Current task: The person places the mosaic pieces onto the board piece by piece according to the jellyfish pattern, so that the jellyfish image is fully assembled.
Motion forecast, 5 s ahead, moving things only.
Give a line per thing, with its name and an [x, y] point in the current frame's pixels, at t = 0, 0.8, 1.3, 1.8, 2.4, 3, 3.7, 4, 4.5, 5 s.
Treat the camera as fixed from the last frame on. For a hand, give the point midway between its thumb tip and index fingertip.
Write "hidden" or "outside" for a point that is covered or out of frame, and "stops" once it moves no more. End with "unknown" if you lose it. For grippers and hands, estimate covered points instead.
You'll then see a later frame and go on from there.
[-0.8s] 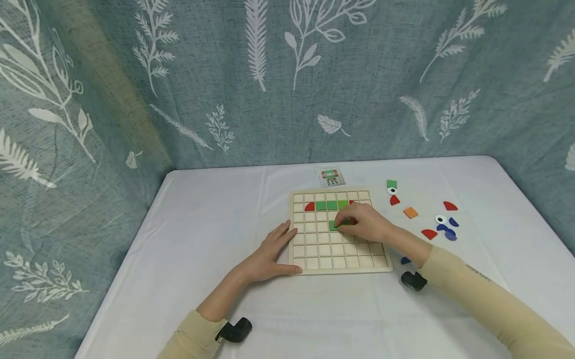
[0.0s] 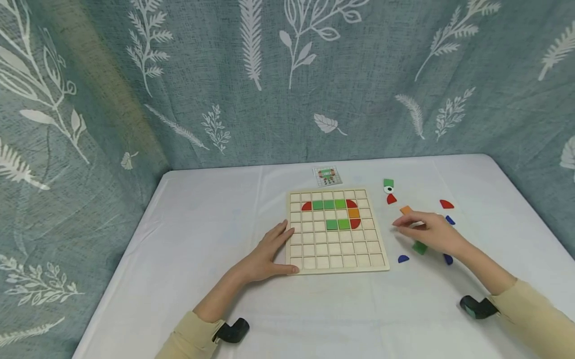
green square tile: [420, 247] [412, 243] [406, 241] [376, 231] [327, 228] [319, 226] stops
right hand: [382, 226] [393, 242] [388, 239] [362, 231] [316, 229] [310, 225] [372, 187] [377, 190] [372, 200] [370, 206]

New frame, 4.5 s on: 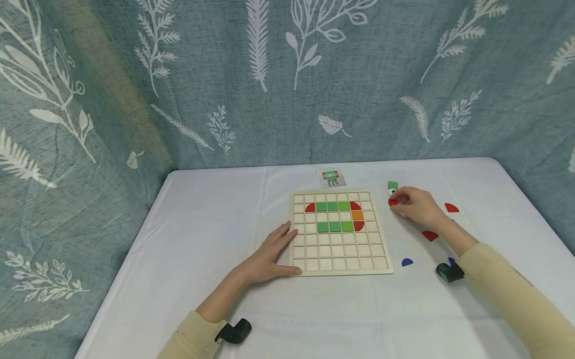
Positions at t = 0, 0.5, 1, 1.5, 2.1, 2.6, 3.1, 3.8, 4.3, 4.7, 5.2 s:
red quarter-circle tile: [393, 202] [390, 209] [388, 210] [334, 217] [310, 226] stops
orange square tile: [412, 214] [412, 214] [412, 214] [412, 214] [412, 214] [412, 214] [412, 214] [412, 213] [405, 215] [388, 214] [342, 216]
right hand: [376, 202] [375, 208] [374, 209] [323, 218] [299, 229] [301, 228] [343, 210] [393, 210] [389, 213] [373, 212] [329, 215]

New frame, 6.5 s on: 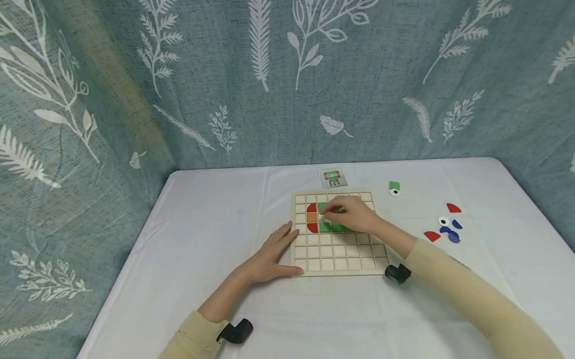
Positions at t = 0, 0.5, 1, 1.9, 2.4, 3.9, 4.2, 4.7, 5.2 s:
round white eye tile: [443, 221] [443, 221] [440, 220] [435, 218] [412, 213] [347, 215] stops
right hand: [311, 214] [359, 213] [393, 205] [415, 215] [394, 211] [342, 205] [364, 194] [376, 192] [379, 194]

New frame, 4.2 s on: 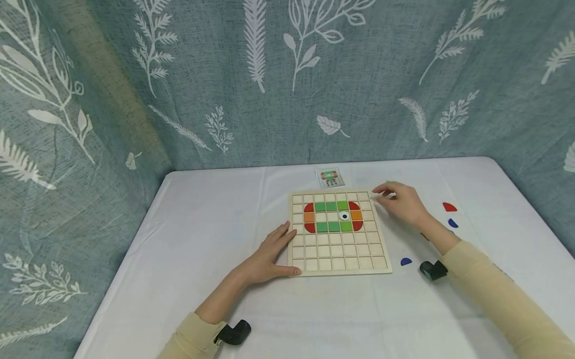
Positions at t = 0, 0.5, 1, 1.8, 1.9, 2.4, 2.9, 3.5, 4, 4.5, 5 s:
round white eye tile: [391, 191] [392, 191] [394, 193] [389, 200] [388, 199] [386, 200] [351, 206] [321, 216] stops
right hand: [361, 194] [373, 192] [376, 195] [372, 198] [371, 198] [370, 199] [336, 205] [309, 218] [309, 216] [336, 209] [376, 209]

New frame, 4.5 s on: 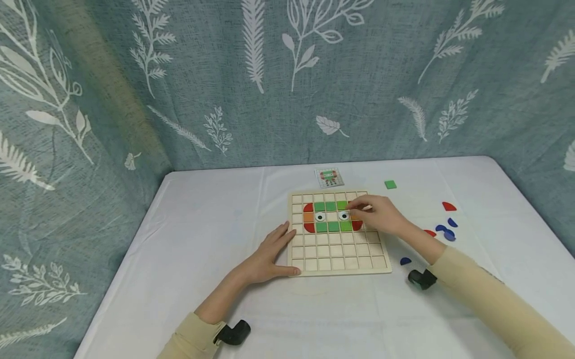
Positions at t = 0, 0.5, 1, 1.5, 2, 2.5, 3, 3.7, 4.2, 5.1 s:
green square tile: [390, 184] [390, 184] [390, 184] [389, 191] [387, 196] [371, 200] [343, 232] [332, 238] stops
red quarter-circle tile: [430, 233] [430, 233] [430, 233] [430, 233] [430, 233] [430, 233] [430, 233] [430, 233] [430, 233] [418, 237]
right hand: [335, 209] [376, 209] [381, 189] [375, 188] [374, 193] [359, 197] [333, 232] [322, 240] [349, 229] [401, 236]

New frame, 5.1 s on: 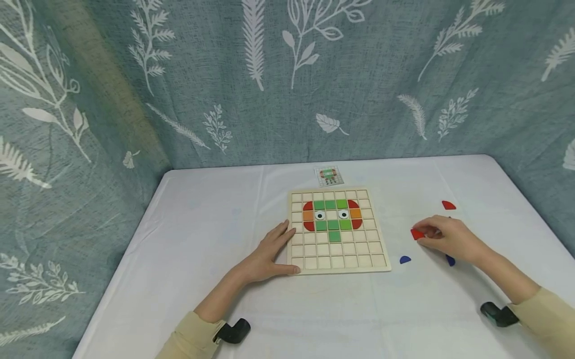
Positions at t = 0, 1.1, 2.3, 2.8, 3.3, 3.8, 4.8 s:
red quarter-circle tile: [418, 234] [354, 234] [347, 236] [347, 236] [347, 236] [347, 236] hidden
red quarter-circle tile: [448, 205] [448, 205] [448, 205] [447, 205] [446, 204] [438, 205] [329, 236]
right hand: [401, 233] [340, 235] [362, 216] [419, 202] [428, 204] [423, 205] [318, 237]

